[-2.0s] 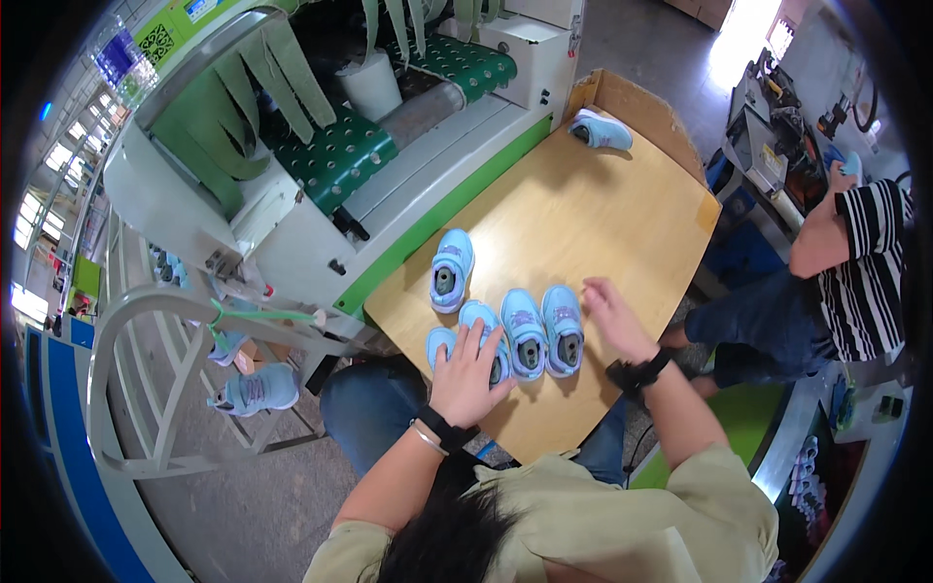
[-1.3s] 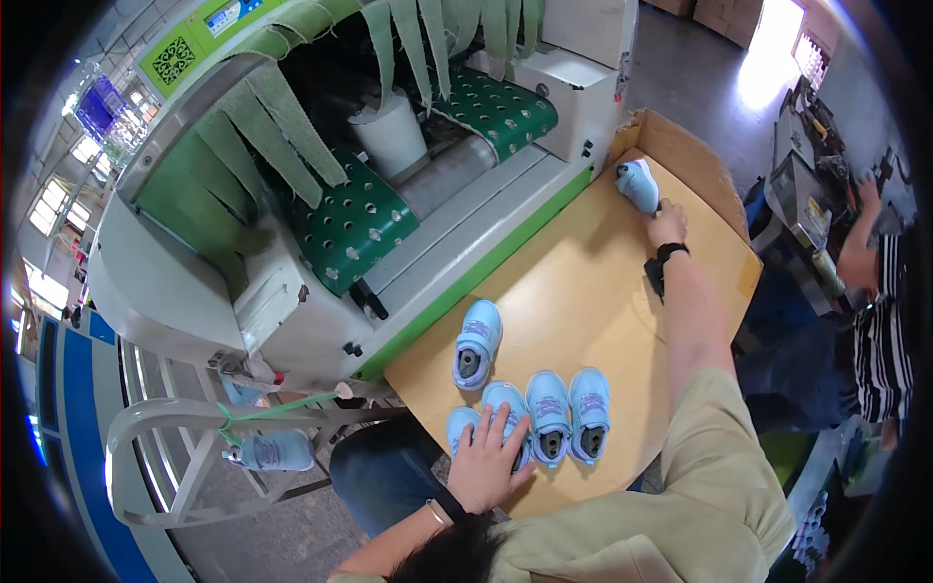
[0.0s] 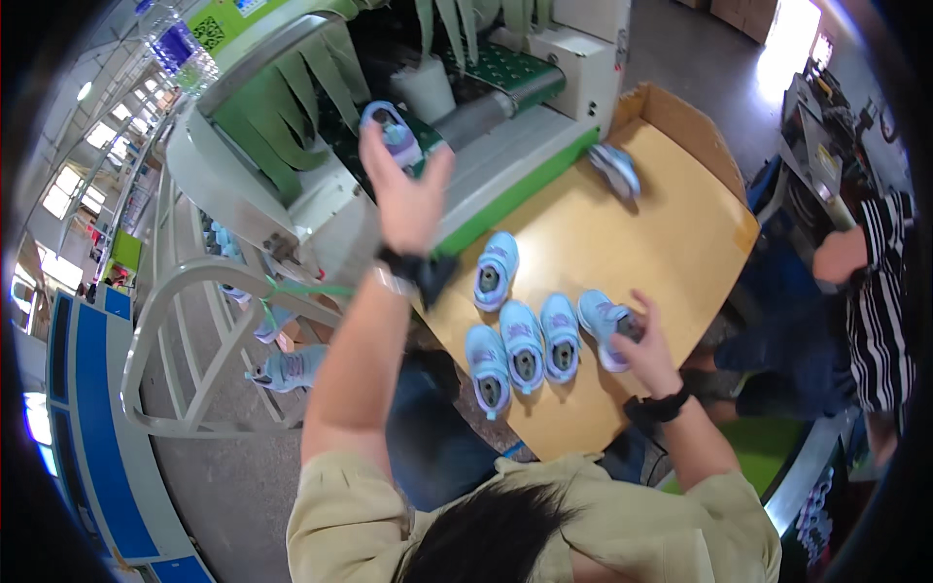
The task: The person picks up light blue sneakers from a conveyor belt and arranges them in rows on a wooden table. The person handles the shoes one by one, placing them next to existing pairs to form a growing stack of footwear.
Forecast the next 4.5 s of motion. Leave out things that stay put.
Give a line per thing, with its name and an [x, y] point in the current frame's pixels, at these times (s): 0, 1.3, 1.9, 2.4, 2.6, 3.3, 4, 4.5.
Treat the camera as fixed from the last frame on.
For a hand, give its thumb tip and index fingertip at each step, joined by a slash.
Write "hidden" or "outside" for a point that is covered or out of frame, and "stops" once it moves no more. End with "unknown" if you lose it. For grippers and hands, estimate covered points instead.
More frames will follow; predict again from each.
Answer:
light blue sneaker: [391, 134] [357, 118] [357, 118] [357, 118] hidden hidden hidden hidden
light blue sneaker: [608, 328] [478, 51] [478, 51] [478, 51] [478, 51] hidden hidden hidden
light blue sneaker: [615, 171] [647, 314] [588, 316] [591, 316] [592, 317] [592, 332] stops
light blue sneaker: hidden hidden hidden hidden hidden [700, 216] [655, 205] [630, 322]
left hand: [447, 164]/[380, 131] [532, 369]/[514, 323] [530, 379]/[528, 331] unknown
right hand: [611, 336]/[629, 291] [647, 307]/[653, 290] [574, 339]/[579, 313] [572, 339]/[581, 314] [574, 340]/[582, 312] [576, 341]/[585, 313] [652, 187]/[660, 193] [610, 332]/[626, 337]

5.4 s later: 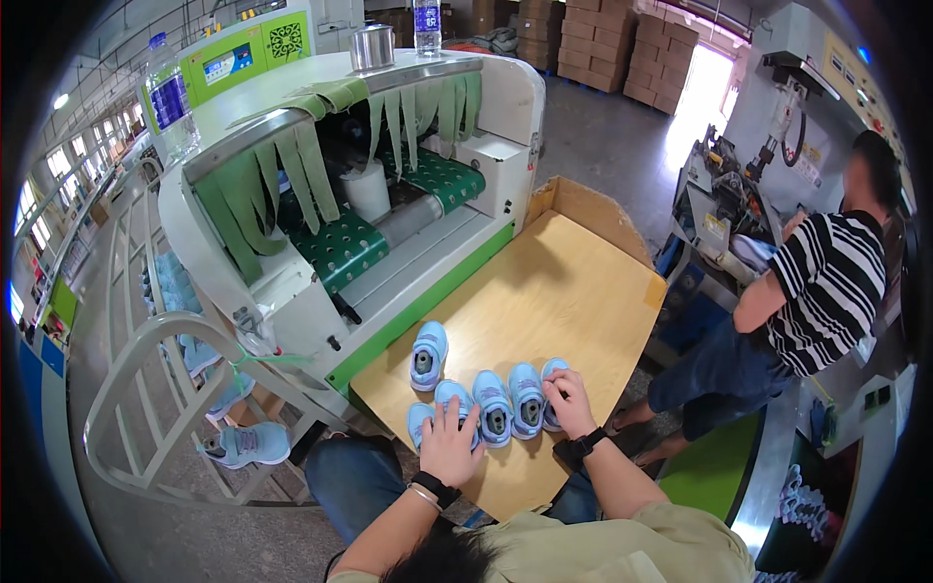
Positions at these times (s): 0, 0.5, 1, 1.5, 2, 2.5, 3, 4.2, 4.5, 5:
light blue sneaker: [555, 391] [555, 391] [555, 391] [555, 391] [555, 391] [558, 389] [442, 154] [414, 157] stops
light blue sneaker: hidden [520, 266] [520, 266] [515, 269] [471, 349] [352, 230] [334, 206] stops
light blue sneaker: hidden hidden hidden hidden hidden hidden hidden [526, 249] [527, 279] [569, 375]
left hand: [482, 445]/[475, 407] [481, 446]/[475, 407] [483, 445]/[476, 407] [484, 445]/[477, 409] [429, 340]/[442, 344] [374, 236]/[321, 221] [458, 403]/[425, 359] [473, 437]/[449, 401] [473, 433]/[448, 400] [470, 429]/[446, 396]
right hand: [544, 387]/[546, 393] [544, 387]/[547, 392] [547, 387]/[549, 394] [506, 281]/[529, 271] [521, 357]/[498, 328] [549, 420]/[571, 382] [458, 176]/[464, 134] [530, 276]/[542, 247] [550, 301]/[542, 277] [560, 387]/[562, 360]

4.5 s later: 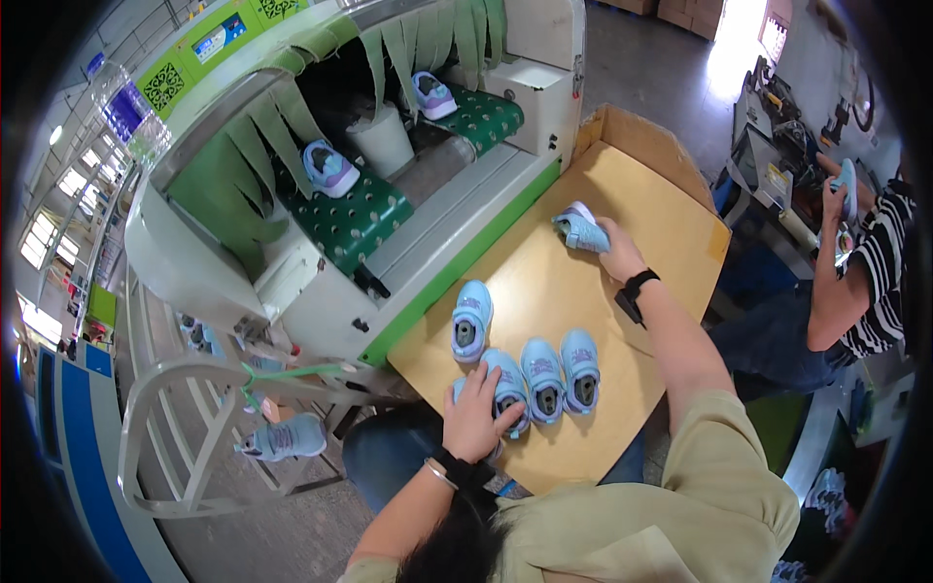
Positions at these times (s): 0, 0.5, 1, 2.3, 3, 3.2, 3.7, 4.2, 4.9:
light blue sneaker: [582, 229] [631, 352] [615, 370] [615, 373] [615, 373] [615, 373] [615, 373] [614, 364] [450, 98]
light blue sneaker: hidden hidden hidden [573, 205] [573, 205] [580, 197] [542, 316] [337, 202] [318, 180]
right hand: [606, 248]/[597, 221] [617, 352]/[620, 319] [603, 378]/[613, 351] [605, 379]/[614, 353] [596, 302]/[608, 283] [578, 217]/[600, 185] [577, 268]/[563, 248] [609, 388]/[632, 348] [479, 119]/[474, 74]

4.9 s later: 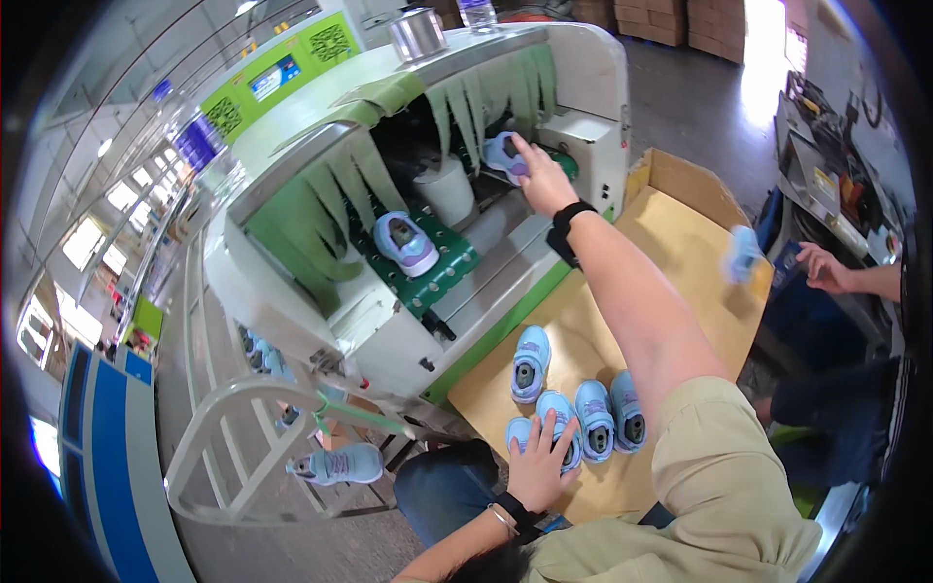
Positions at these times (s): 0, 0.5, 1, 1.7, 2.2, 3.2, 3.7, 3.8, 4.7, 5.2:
light blue sneaker: [506, 154] [482, 151] [482, 151] [482, 151] [482, 151] hidden hidden hidden hidden hidden
light blue sneaker: [742, 254] [742, 254] [664, 224] [676, 377] [669, 409] [664, 401] stops
light blue sneaker: hidden hidden hidden hidden hidden [649, 240] [649, 240] [649, 240] [650, 235] [668, 283]
right hand: [533, 173]/[526, 130] [631, 248]/[644, 221] [635, 240]/[664, 226] [668, 397]/[680, 365] [653, 419]/[673, 392] [658, 417]/[675, 392] [658, 418]/[675, 392] [658, 418]/[675, 392] [668, 255]/[686, 228] [679, 280]/[686, 269]

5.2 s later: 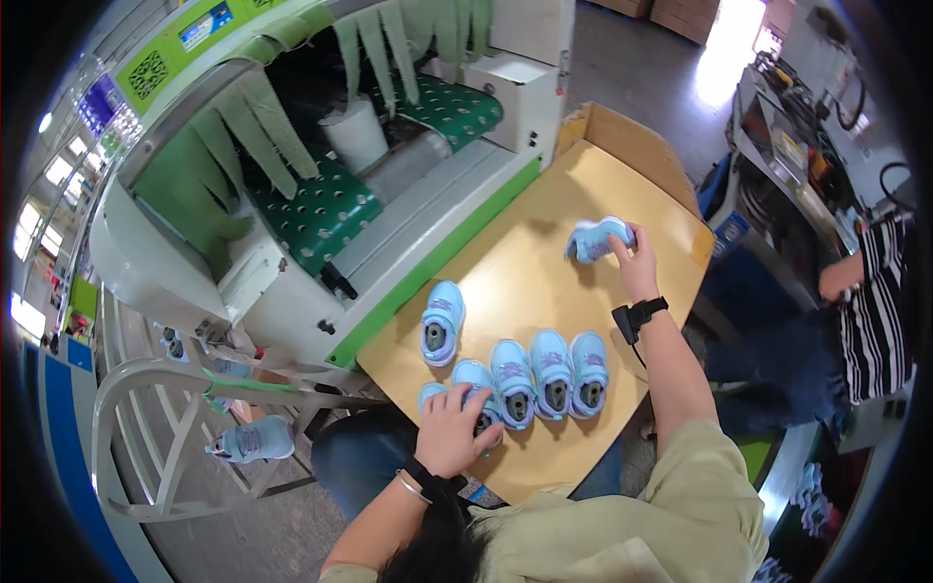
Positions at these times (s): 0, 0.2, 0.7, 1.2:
light blue sneaker: [599, 240] [637, 292] [641, 415] [620, 438]
right hand: [611, 238]/[620, 227] [650, 274]/[653, 256] [654, 364]/[652, 333] [650, 368]/[642, 343]

